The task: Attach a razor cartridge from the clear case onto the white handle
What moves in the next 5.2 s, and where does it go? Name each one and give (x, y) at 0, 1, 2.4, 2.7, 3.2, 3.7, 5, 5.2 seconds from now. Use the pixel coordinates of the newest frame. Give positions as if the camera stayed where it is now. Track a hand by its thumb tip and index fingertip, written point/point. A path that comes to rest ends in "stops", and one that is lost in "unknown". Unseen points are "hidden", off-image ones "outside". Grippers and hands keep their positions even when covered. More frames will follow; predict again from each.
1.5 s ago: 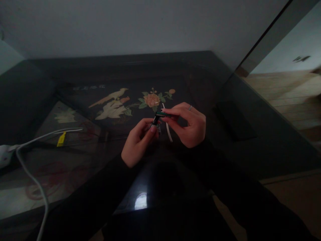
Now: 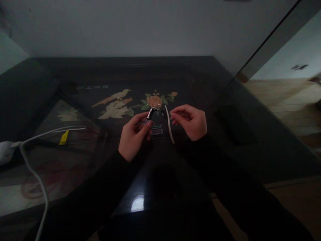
razor handle with chrome and black neck: (148, 118) (184, 108) (177, 119) (177, 119) (179, 120) (178, 125) (178, 128) (178, 128)
black and green razor cartridge: (163, 113) (162, 114) (165, 129) (166, 130) (161, 125) (161, 128) stops
left hand: (153, 122)/(153, 115) (166, 119)/(163, 111) (166, 137)/(167, 118) (167, 139)/(168, 118) (164, 135)/(165, 120) (161, 136)/(161, 120) (164, 140)/(161, 122) (165, 140)/(161, 122)
right hand: (169, 115)/(170, 115) (180, 112)/(178, 110) (164, 126)/(168, 128) (169, 123)/(169, 128) (179, 112)/(168, 123) (178, 127)/(173, 125) stops

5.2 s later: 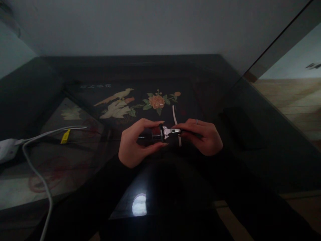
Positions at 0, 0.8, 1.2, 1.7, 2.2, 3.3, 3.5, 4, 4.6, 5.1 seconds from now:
left hand: (166, 143)/(162, 125) (168, 145)/(164, 125) (166, 143)/(163, 124) (165, 140)/(163, 123) (163, 138)/(163, 125) stops

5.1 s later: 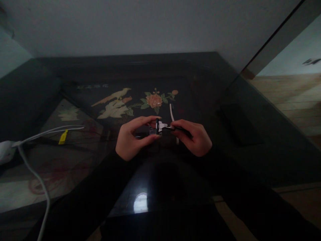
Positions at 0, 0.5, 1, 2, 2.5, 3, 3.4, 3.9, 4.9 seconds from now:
razor handle with chrome and black neck: (174, 128) (176, 125) (194, 116) (184, 125) (184, 126) (185, 126) (184, 125) (184, 125) (181, 123)
black and green razor cartridge: (157, 127) (160, 124) (181, 98) (178, 111) stops
long curved white handle: (173, 120) (173, 120) (175, 123) (169, 125) (169, 124) (167, 124) (167, 124) (167, 124) (165, 115)
left hand: (159, 135)/(159, 117) (160, 135)/(158, 115) (180, 144)/(180, 139) (172, 139)/(170, 137) (173, 135)/(170, 135) (173, 137)/(171, 135) (172, 139)/(171, 136) (172, 138)/(171, 137) (151, 130)/(153, 126)
right hand: (172, 131)/(167, 128) (175, 128)/(172, 125) (188, 110)/(188, 108) (182, 119)/(182, 117) (182, 119)/(182, 117) (181, 121)/(182, 119) (182, 122)/(182, 119) (181, 122)/(181, 119) (172, 121)/(170, 122)

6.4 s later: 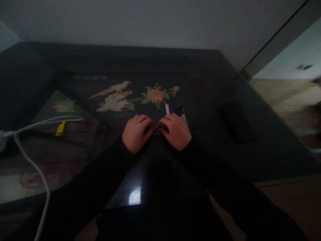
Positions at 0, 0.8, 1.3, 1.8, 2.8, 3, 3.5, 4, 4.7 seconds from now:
black and green razor cartridge: (156, 127) (161, 124) (162, 131) (161, 132) (158, 124) (159, 124) (158, 123) (157, 127) (156, 131)
left hand: (154, 127)/(154, 127) (158, 123)/(157, 124) (163, 129)/(157, 128) (163, 125)/(163, 131) (153, 121)/(151, 125) (155, 121)/(152, 126) (155, 122)/(152, 128) (154, 128)/(154, 128) (153, 131)/(152, 133)
right hand: (159, 128)/(158, 127) (167, 119)/(163, 118) (163, 131)/(160, 129) (163, 131)/(163, 131) (159, 128)/(160, 123) (159, 126)/(161, 124) (160, 125)/(161, 123) (159, 128)/(162, 127) (158, 129)/(159, 130)

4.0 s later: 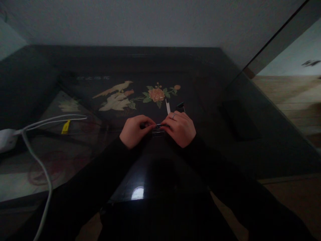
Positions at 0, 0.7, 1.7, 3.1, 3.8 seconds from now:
left hand: (155, 126)/(155, 126) (154, 129)/(153, 131) (154, 128)/(155, 122) (160, 125)/(160, 118) (159, 123)/(160, 116)
right hand: (160, 126)/(163, 125) (159, 127)/(160, 128) (156, 138)/(159, 121) (154, 134)/(157, 118) (156, 135)/(156, 119)

